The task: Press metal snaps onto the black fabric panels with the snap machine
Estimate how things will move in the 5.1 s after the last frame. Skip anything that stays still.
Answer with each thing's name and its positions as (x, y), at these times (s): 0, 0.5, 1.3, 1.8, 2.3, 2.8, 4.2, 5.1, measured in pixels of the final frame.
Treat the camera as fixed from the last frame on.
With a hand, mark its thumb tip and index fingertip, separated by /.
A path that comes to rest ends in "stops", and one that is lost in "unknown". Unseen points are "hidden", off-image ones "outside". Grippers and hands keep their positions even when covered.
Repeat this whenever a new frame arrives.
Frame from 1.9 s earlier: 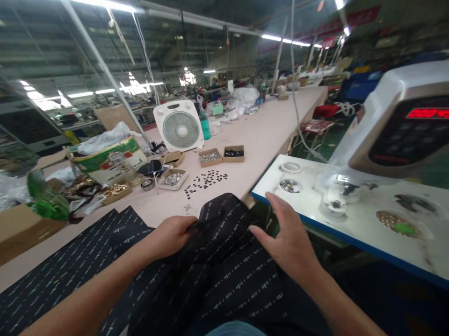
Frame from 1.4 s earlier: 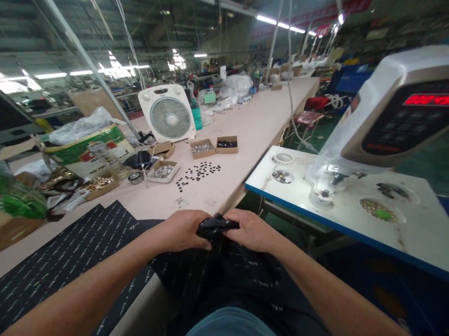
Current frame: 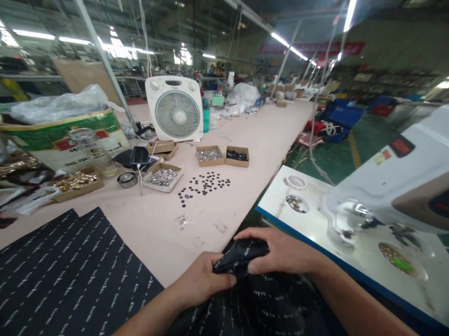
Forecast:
black printed fabric panel: (242, 294) (250, 281) (252, 321) outside outside outside outside outside
black snap cap: hidden (183, 203) (236, 257) (270, 335) outside hidden hidden hidden
left hand: (238, 283)/(233, 282) (237, 300)/(235, 295) (224, 312)/(239, 304) outside outside outside outside outside
right hand: (247, 265)/(235, 242) (186, 204)/(185, 205) (235, 261)/(236, 260) outside/(273, 333) outside outside/(269, 334) outside/(265, 315) outside/(260, 308)

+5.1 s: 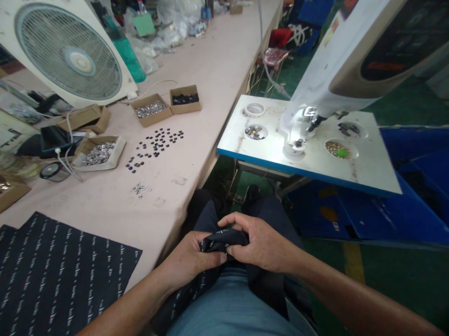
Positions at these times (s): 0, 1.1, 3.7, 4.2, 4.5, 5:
black printed fabric panel: (224, 252) hidden hidden hidden hidden (296, 201)
silver metal snap part: hidden (146, 184) (312, 133) (312, 133) (313, 132) hidden
right hand: (234, 249)/(219, 227) (149, 183)/(147, 183) (316, 130)/(323, 130) (322, 127)/(324, 127) (325, 126)/(322, 130) (301, 197)/(296, 179)

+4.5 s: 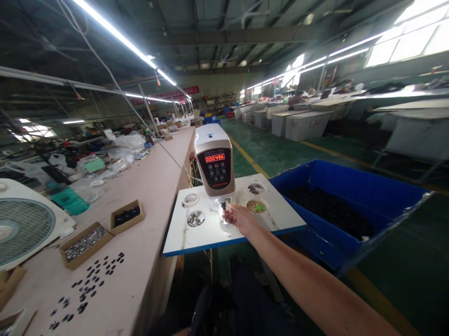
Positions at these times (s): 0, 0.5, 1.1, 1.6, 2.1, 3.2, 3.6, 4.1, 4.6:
black printed fabric panel: hidden (230, 292) (230, 269) (229, 263) (227, 256) (226, 249) (226, 249) (227, 252) (228, 253)
right hand: (228, 205)/(228, 209) (233, 284)/(224, 264) (233, 241)/(233, 240) (235, 235)/(227, 234) (229, 219)/(232, 225) (225, 211)/(229, 215) (226, 212)/(228, 213) (227, 211)/(227, 209) (227, 211)/(227, 209)

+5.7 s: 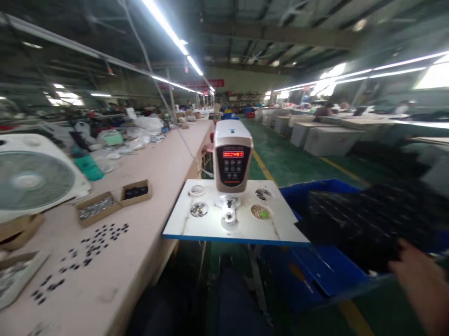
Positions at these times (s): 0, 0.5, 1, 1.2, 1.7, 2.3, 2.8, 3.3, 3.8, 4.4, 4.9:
black printed fabric panel: hidden hidden hidden hidden (120, 335) outside outside outside outside (157, 320) (157, 315)

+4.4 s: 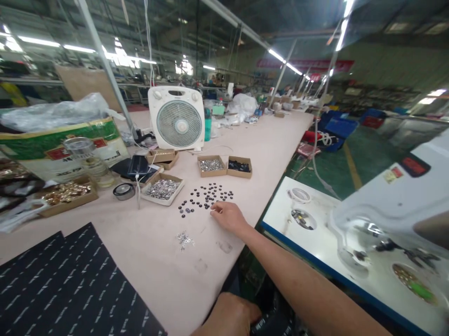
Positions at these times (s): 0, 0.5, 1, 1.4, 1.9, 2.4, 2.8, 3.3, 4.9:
black printed fabric panel: (270, 315) (271, 311) (272, 307) outside outside outside outside outside hidden
black snap cap: hidden (208, 204) (219, 211) (278, 328) outside outside hidden hidden hidden
right hand: (213, 212)/(210, 210) (211, 205)/(208, 208) (222, 212)/(221, 214) (281, 335)/(282, 329) outside outside outside outside (220, 258)/(217, 259)

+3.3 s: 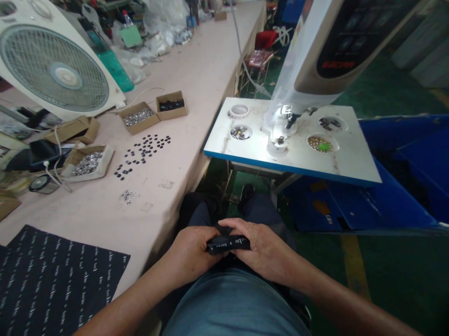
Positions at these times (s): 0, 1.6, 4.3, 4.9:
black printed fabric panel: (228, 245) hidden hidden (288, 179)
right hand: (235, 247)/(218, 225) (154, 191)/(155, 193) (281, 156)/(280, 142) (292, 155)/(287, 161)

